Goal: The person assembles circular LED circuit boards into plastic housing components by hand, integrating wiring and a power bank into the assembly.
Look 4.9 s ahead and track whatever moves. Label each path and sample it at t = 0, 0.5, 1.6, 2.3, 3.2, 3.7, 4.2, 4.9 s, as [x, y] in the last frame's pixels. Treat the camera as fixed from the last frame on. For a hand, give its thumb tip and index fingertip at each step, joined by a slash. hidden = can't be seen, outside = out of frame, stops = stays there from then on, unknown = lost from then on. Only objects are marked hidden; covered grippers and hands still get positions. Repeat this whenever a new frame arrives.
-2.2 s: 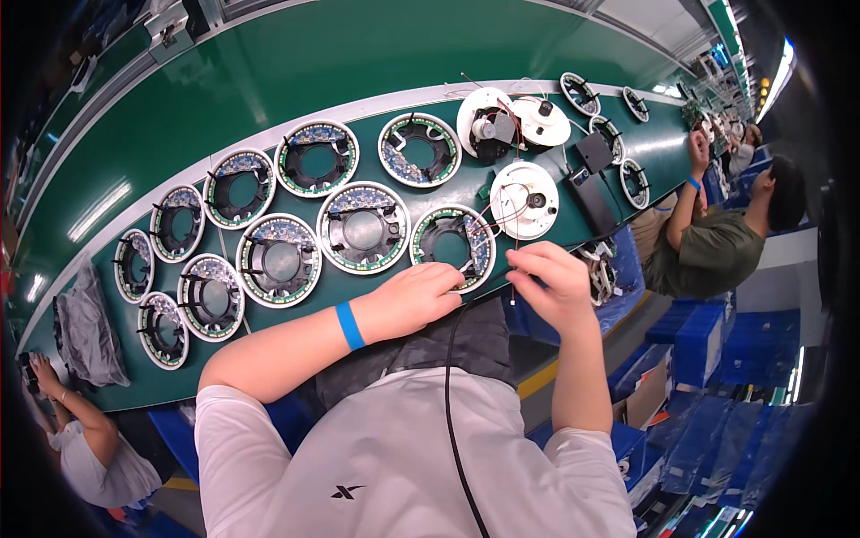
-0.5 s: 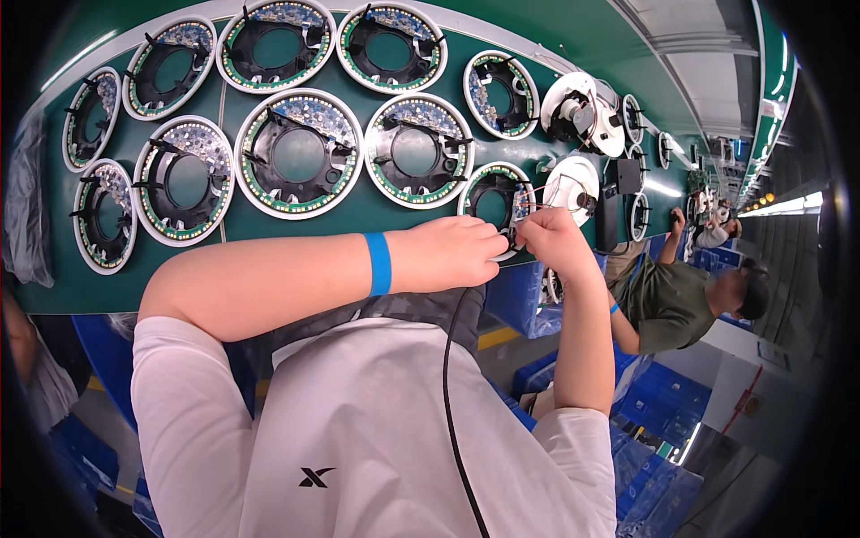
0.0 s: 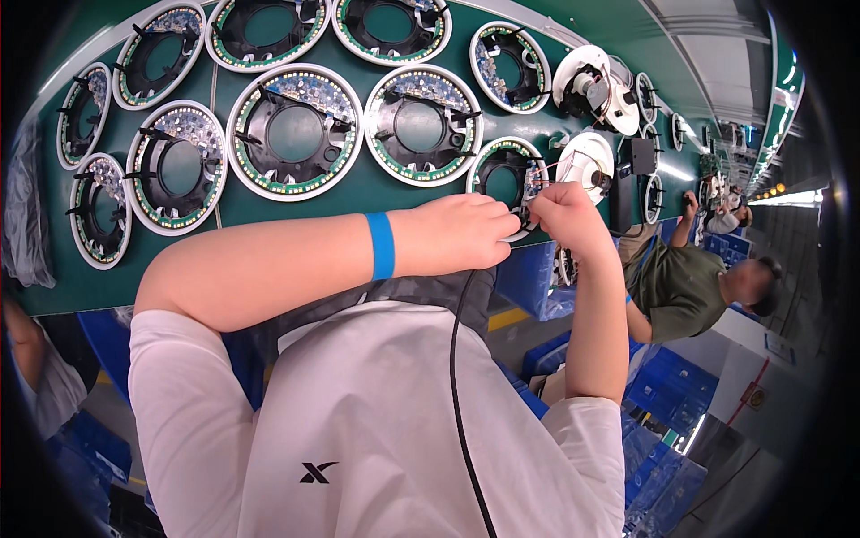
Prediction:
LED circuit ring in white housing: [508, 187] [509, 185] [507, 186] [499, 184] [476, 206] outside outside outside
white round camera module with wires: [586, 165] [586, 165] [586, 165] [586, 165] [545, 169] outside outside outside
left hand: [478, 255]/[479, 246] [479, 255]/[482, 246] [477, 257]/[479, 248] [475, 241]/[508, 239] [461, 268]/[492, 262] outside outside [471, 84]/[513, 51]
right hand: [532, 205]/[531, 219] [532, 206]/[532, 220] [526, 205]/[553, 220] [582, 208]/[604, 201] [556, 197]/[564, 175] outside outside [687, 51]/[681, 39]

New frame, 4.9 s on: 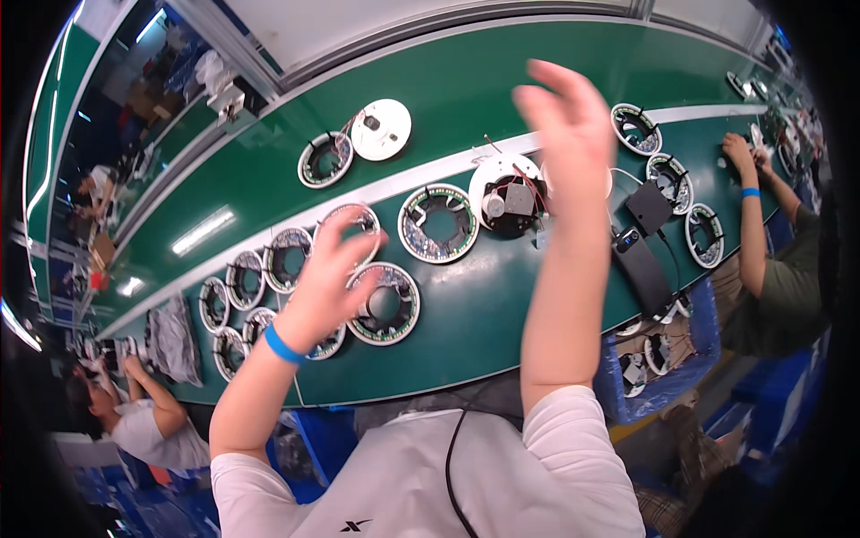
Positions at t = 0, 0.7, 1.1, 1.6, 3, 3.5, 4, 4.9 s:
white round camera module with wires: [576, 176] [578, 174] [589, 166] [601, 166] [582, 173] [739, 198] [759, 208] [781, 192]
left hand: [375, 273]/[382, 240] [516, 421]/[525, 414] [509, 428]/[518, 419] [506, 428]/[522, 417] [515, 426]/[524, 416] [529, 409]/[556, 392] [492, 375]/[505, 363] [470, 383]/[481, 358]
right hand: [519, 88]/[532, 68] [605, 186]/[607, 191] [612, 190]/[613, 187] [618, 193]/[622, 187] [595, 197]/[601, 193] [739, 221]/[735, 216] [761, 222]/[757, 220] [785, 212]/[781, 207]

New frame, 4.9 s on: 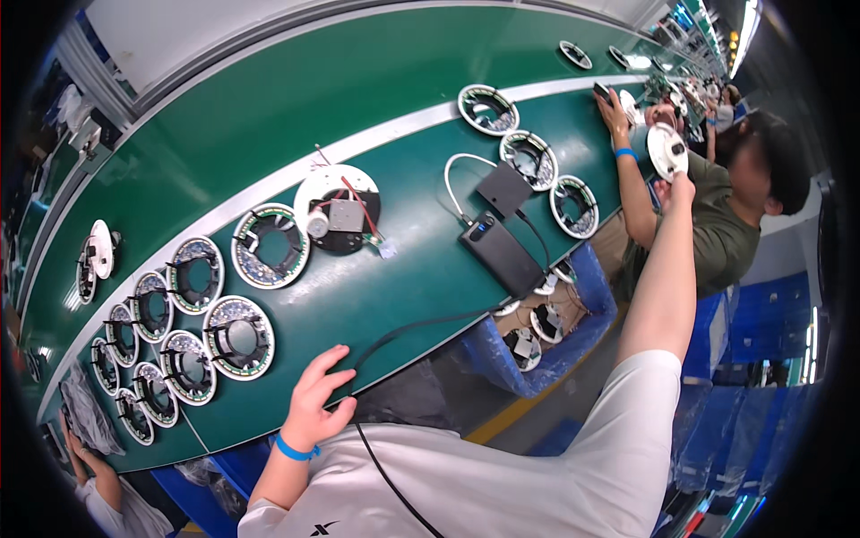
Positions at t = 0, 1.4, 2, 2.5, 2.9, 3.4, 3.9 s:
white round camera module with wires: [337, 208] [337, 208] [361, 190] [364, 216] [363, 276] [362, 289] [367, 311]
left hand: [351, 400]/[353, 374] [361, 385]/[361, 379] [319, 410]/[317, 402] [329, 404]/[326, 390] [393, 315]/[394, 277] [374, 301]/[376, 294] [374, 288]/[369, 278]
right hand: [672, 169]/[667, 164] [375, 304]/[373, 297] [393, 178]/[399, 167] [401, 190]/[396, 203] [405, 255]/[399, 263] [381, 286]/[379, 282] [372, 300]/[370, 293]

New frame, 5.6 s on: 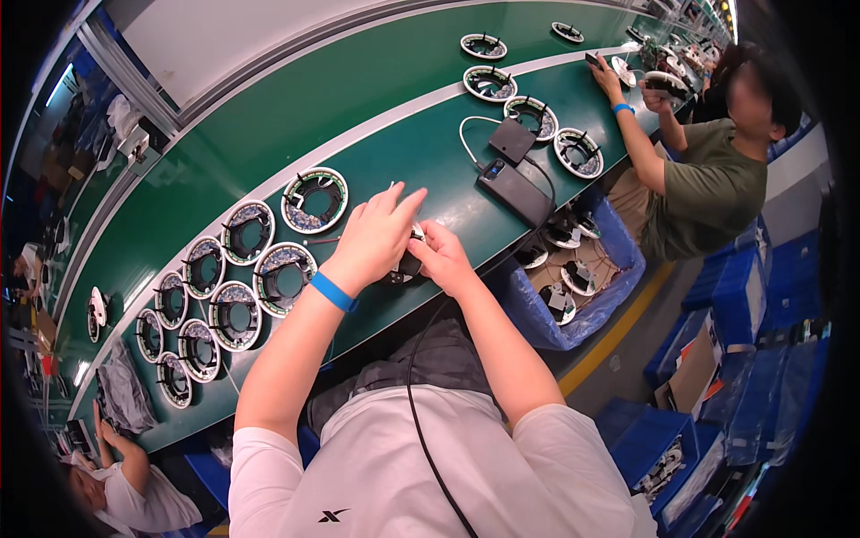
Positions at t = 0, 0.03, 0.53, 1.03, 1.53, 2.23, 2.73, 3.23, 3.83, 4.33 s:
white round camera module with wires: [400, 253] [401, 253] [395, 252] [384, 238] [415, 212] [423, 192] [428, 238] [418, 238] stops
LED circuit ring in white housing: [482, 46] [482, 46] [482, 46] [482, 46] [482, 46] [482, 46] [482, 46] [482, 46] [402, 73] [306, 202]
left hand: [408, 221]/[413, 196] [408, 222]/[413, 197] [410, 218]/[405, 188] [354, 261]/[342, 211] [326, 349]/[322, 322] [341, 341]/[334, 320] [371, 344]/[370, 321] [394, 343]/[390, 312] [397, 336]/[389, 310] [349, 347]/[328, 322]
right hand: [407, 240]/[407, 238] [407, 240]/[406, 239] [404, 241]/[400, 237] [403, 237]/[397, 230] [442, 221]/[438, 210] [459, 216]/[456, 203] [459, 271]/[441, 260] [451, 126]/[443, 119] [412, 83]/[418, 82] [387, 228]/[388, 224]

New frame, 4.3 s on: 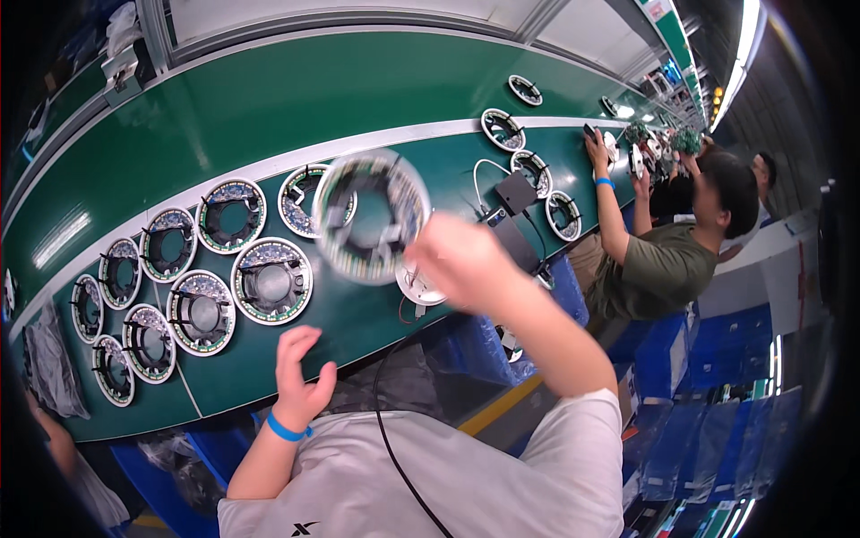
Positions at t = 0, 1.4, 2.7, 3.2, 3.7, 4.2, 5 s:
LED circuit ring in white housing: [371, 217] [325, 342] [342, 332] [328, 334] [320, 335] [322, 335] [331, 331]
left hand: [329, 365]/[315, 338] [322, 394]/[319, 357] [332, 393]/[328, 356] [342, 388]/[339, 371] [329, 382]/[327, 374] [331, 387]/[334, 374] [336, 382]/[339, 367]
right hand: [413, 255]/[419, 253] [357, 333]/[356, 323] [368, 326]/[365, 318] [361, 327]/[360, 319] [356, 329]/[355, 319] [357, 328]/[357, 319] [364, 325]/[362, 316]

